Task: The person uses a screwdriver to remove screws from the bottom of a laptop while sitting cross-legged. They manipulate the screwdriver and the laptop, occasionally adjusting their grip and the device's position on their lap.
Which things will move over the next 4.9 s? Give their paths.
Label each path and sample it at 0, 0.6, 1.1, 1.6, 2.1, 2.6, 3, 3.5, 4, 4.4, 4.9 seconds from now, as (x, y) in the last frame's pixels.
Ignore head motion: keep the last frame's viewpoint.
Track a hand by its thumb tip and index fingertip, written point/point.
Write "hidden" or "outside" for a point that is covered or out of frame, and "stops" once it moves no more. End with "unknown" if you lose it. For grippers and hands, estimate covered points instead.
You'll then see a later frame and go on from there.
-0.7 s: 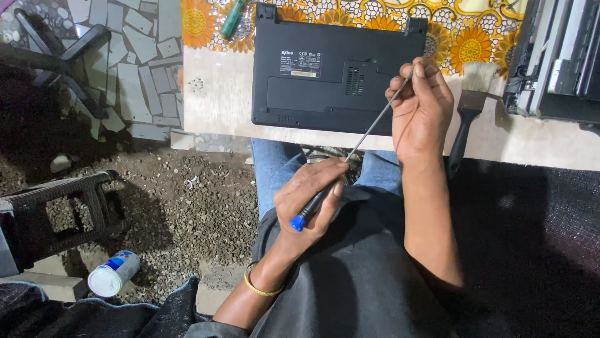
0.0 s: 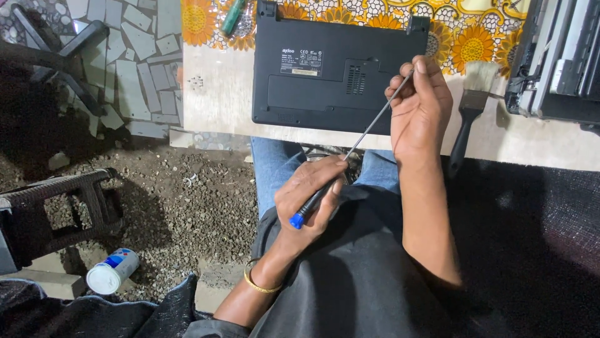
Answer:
black laptop: (338, 75) (338, 75) (359, 66) (364, 54) (366, 54) (370, 60) (369, 58) (357, 12) stops
long screwdriver with black handle and blue cap: (343, 162) (246, 122) (322, 162) (227, 183) (227, 155) (236, 146) (271, 129) (295, 108) (298, 98) (292, 123) (301, 138)
left hand: (338, 183)/(344, 167) (263, 141)/(270, 123) (319, 180)/(326, 168) (218, 210)/(238, 177) (233, 151)/(247, 149) (253, 131)/(260, 136) (292, 104)/(284, 113) (303, 116)/(292, 110) (284, 110)/(301, 87) (285, 131)/(306, 104) (288, 140)/(303, 124)
right hand: (419, 67)/(417, 64) (417, 103)/(439, 95) (440, 58)/(442, 33) outside outside outside outside (291, 108)/(278, 83) (278, 114)/(269, 84) (282, 136)/(259, 109) (281, 156)/(266, 122)

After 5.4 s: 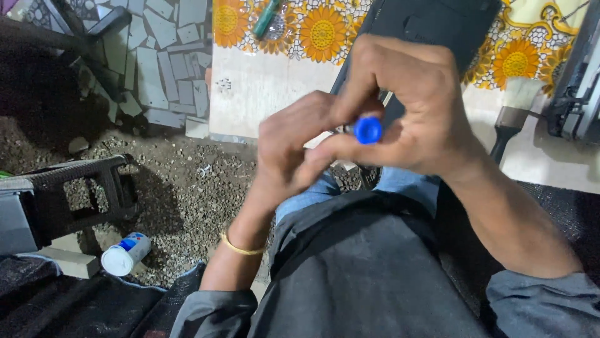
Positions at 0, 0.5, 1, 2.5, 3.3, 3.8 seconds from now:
black laptop: (424, 33) (424, 33) (424, 33) (422, 61) (445, 65) (445, 65)
long screwdriver with black handle and blue cap: (364, 130) (339, 142) (332, 133) (383, 95) (401, 103) (409, 109)
left hand: (341, 143)/(362, 120) (333, 141)/(353, 139) (324, 141)/(330, 126) (416, 100)/(397, 87) (429, 108)/(414, 100) (435, 116)/(421, 107)
right hand: (311, 162)/(331, 113) (353, 144)/(335, 142) (321, 147)/(300, 126) (407, 157)/(422, 144) (400, 148)/(400, 143) (400, 147)/(399, 144)

